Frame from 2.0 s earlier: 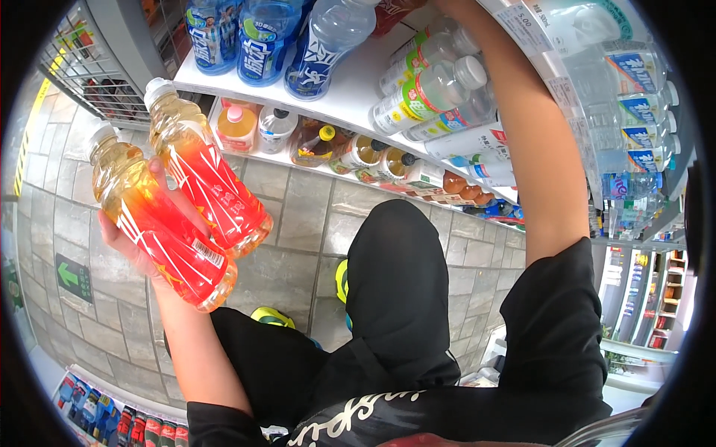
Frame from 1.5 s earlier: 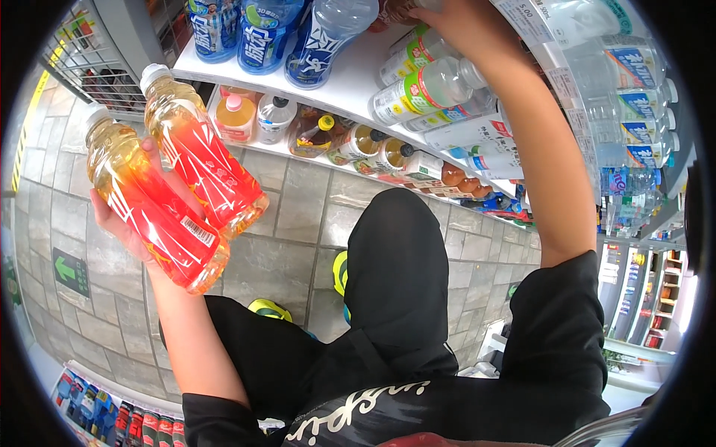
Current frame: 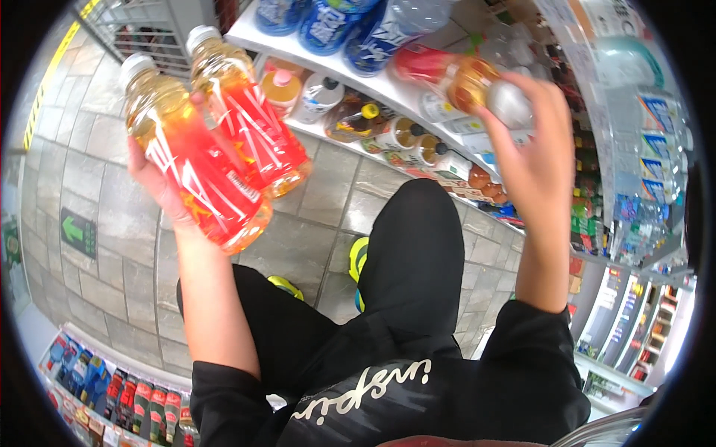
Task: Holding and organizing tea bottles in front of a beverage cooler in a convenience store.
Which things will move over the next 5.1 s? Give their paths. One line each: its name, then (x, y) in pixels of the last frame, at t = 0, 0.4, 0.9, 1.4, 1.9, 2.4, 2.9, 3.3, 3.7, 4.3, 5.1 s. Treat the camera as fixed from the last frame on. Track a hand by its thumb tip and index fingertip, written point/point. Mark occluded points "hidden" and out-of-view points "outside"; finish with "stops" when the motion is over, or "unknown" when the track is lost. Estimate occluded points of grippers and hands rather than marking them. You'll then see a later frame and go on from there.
red-labeled drink bottle with white cap: (196, 159) (188, 158) (185, 168) (201, 151) (201, 148) (209, 142) (198, 159) (212, 241) (320, 428) outside outside
red-labeled drink bottle with white cap: (248, 115) (241, 111) (248, 121) (262, 109) (252, 102) (261, 98) (255, 105) (281, 169) (377, 351) (512, 418) (486, 433)
red-labeled drink bottle with white cap: (459, 80) (430, 202) (354, 187) (377, 192) (356, 211) (368, 216) (374, 186) (406, 181) (518, 295) (605, 349) (578, 355)
left hand: (127, 144)/(177, 94) (119, 142)/(171, 91) (109, 158)/(165, 84) (129, 137)/(196, 78) (144, 131)/(213, 94) (155, 127)/(205, 90) (124, 151)/(176, 87) (148, 277)/(176, 179) outside/(296, 373) outside outside
right hand: (489, 111)/(509, 79) (517, 178)/(502, 138) (371, 79)/(324, 97) (400, 90)/(322, 113) (385, 102)/(329, 128) (396, 113)/(336, 126) (372, 90)/(312, 126) (418, 56)/(338, 100) (497, 134)/(431, 210) (589, 217)/(590, 304) (571, 210)/(547, 299)

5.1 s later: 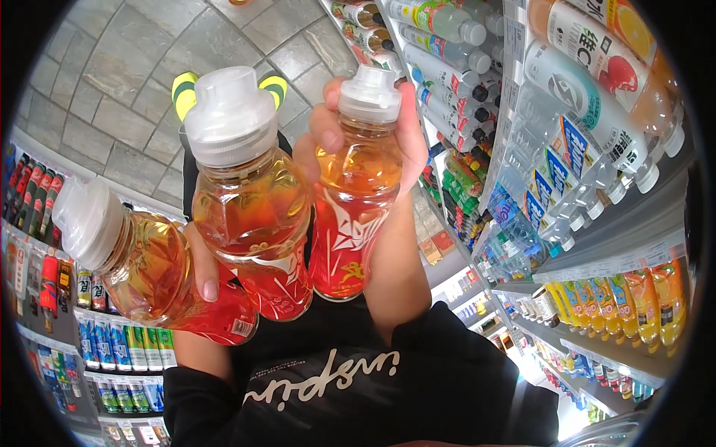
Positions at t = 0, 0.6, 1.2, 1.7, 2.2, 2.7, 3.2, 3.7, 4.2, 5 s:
red-labeled drink bottle with white cap: (166, 274) (174, 276) (136, 300) (137, 318) (141, 311) (158, 295) (179, 298) (197, 266) (202, 126) outside
red-labeled drink bottle with white cap: (257, 218) (252, 216) (201, 216) (197, 234) (206, 239) (225, 254) (252, 263) (263, 228) (260, 98) outside
red-labeled drink bottle with white cap: (355, 190) (349, 193) (369, 160) (386, 138) (377, 133) (313, 264) (351, 312) (384, 131) (371, 37) outside
left hand: (147, 271)/(204, 209) (156, 292)/(208, 236) (121, 286)/(164, 229) (140, 303)/(182, 252) (152, 312)/(196, 267) (148, 320)/(192, 277) (151, 319)/(197, 274) (162, 300)/(210, 257) (160, 137)/(223, 97) outside
right hand: (412, 85)/(336, 92) (404, 98)/(332, 103) (423, 63)/(352, 51) (465, 24)/(352, 13) (470, 17)/(351, 2) (291, 197)/(268, 233) (335, 283)/(318, 288) (388, 114)/(401, 96) (369, 27)/(410, 29) outside

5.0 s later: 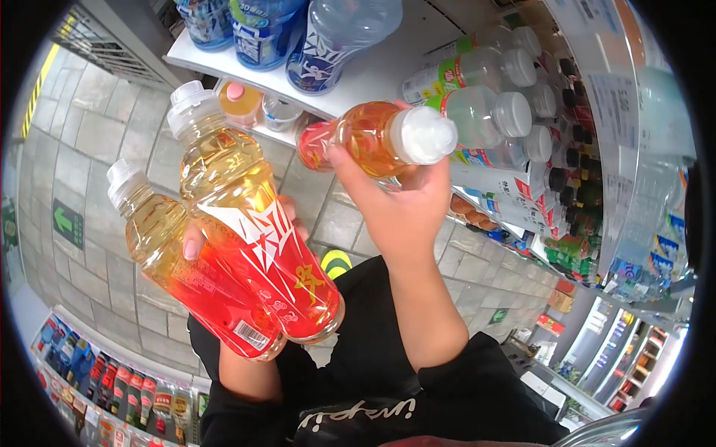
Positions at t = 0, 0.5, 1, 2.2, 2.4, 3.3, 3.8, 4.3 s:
red-labeled drink bottle with white cap: (196, 268) (208, 248) (179, 246) (177, 260) (176, 261) (176, 266) (170, 277) (182, 268)
red-labeled drink bottle with white cap: (257, 218) (285, 213) (244, 206) (239, 237) (238, 237) (236, 241) (227, 250) (247, 238)
red-labeled drink bottle with white cap: (373, 140) (394, 141) (414, 107) (397, 79) (401, 74) (409, 50) hidden hidden
left hand: (177, 244)/(252, 191) (148, 259)/(223, 196) (125, 251)/(167, 186) (119, 266)/(180, 164) (118, 266)/(182, 164) (121, 269)/(163, 202) (118, 281)/(158, 225) (126, 277)/(187, 219)
right hand: (335, 154)/(399, 106) (354, 141)/(424, 108) (386, 92)/(458, 72) (444, 89)/(512, 5) (438, 85)/(492, 4) (466, 34)/outside unknown

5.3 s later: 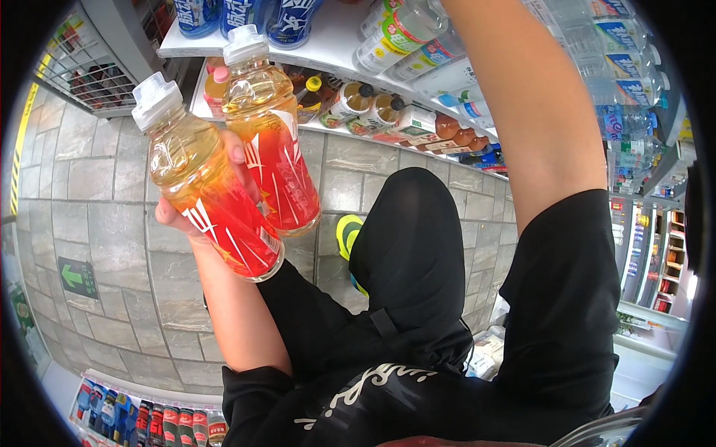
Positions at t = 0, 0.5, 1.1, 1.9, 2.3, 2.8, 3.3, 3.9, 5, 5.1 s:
red-labeled drink bottle with white cap: (208, 184) (205, 184) (189, 184) (154, 206) (158, 199) (194, 173) (165, 193) (148, 202) (176, 184) (178, 186)
red-labeled drink bottle with white cap: (270, 136) (264, 135) (250, 130) (191, 139) (190, 131) (220, 108) (240, 94) (254, 82) (225, 105) (224, 109)
left hand: (150, 211)/(215, 129) (149, 209)/(213, 131) (131, 209)/(184, 127) (113, 224)/(132, 155) (113, 216)/(154, 141) (161, 188)/(205, 126) (131, 220)/(188, 141) (115, 230)/(163, 153) (124, 204)/(179, 140) (127, 209)/(181, 146)

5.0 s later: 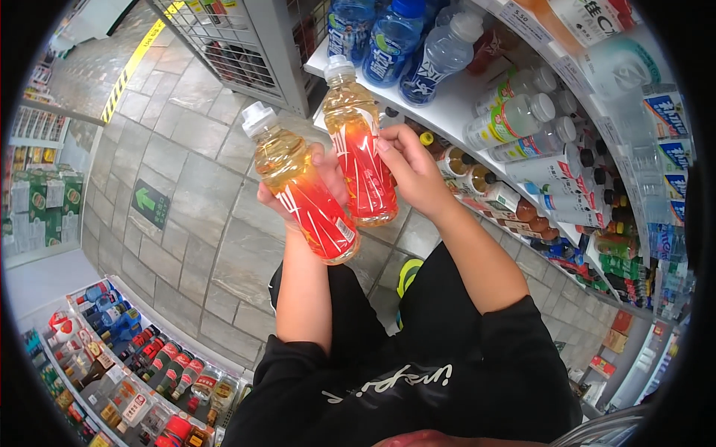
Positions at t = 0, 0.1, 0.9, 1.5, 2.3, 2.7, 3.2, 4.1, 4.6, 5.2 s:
red-labeled drink bottle with white cap: (304, 188) (304, 190) (306, 189) (308, 192) (296, 194) (290, 190) (291, 190) (302, 198) (305, 202) (306, 206)
red-labeled drink bottle with white cap: (359, 145) (357, 148) (373, 140) (465, 140) (468, 96) (472, 94) (469, 97) (480, 76) (483, 72) (483, 71)
left hand: (257, 184)/(316, 156) (257, 188)/(316, 161) (263, 194)/(320, 164) (260, 194)/(330, 166) (251, 195)/(321, 160) (246, 191)/(310, 157) (245, 188)/(307, 157) (262, 196)/(325, 163) (262, 202)/(331, 164) (263, 205)/(335, 166)
right hand: (378, 145)/(374, 143) (381, 147)/(375, 144) (362, 172)/(366, 146) (431, 166)/(446, 141) (449, 103)/(498, 90) (458, 103)/(514, 84) (479, 82)/(536, 57) (498, 70)/(525, 27) (498, 59)/(518, 13) (503, 61)/(516, 13)

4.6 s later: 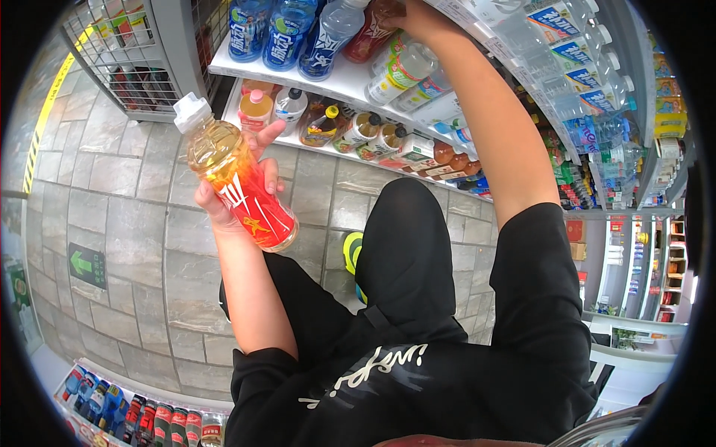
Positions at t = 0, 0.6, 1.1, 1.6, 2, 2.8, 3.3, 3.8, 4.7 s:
red-labeled drink bottle with white cap: (237, 179) (239, 182) (238, 182) (239, 180) (227, 181) (202, 212) (213, 203) (227, 183) (235, 167)
red-labeled drink bottle with white cap: (375, 30) (375, 31) (377, 32) (378, 31) (367, 42) (367, 42) (367, 42) (367, 42) hidden
red-labeled drink bottle with white cap: hidden hidden hidden hidden (274, 187) (262, 190) (272, 191) (361, 93) (361, 48)
left hand: (197, 188)/(253, 138) (199, 189)/(257, 138) (199, 188)/(254, 141) (201, 187)/(255, 141) (185, 195)/(234, 142) (167, 250)/(191, 185) (169, 236)/(212, 167) (185, 193)/(239, 144) (193, 173)/(249, 131)
right hand: (388, 20)/outside (392, 21)/outside (392, 19)/outside (395, 15)/outside (389, 13)/outside (268, 191)/(256, 182) (277, 194)/(268, 180) (412, 89)/(410, 56) (396, 33)/(404, 6)

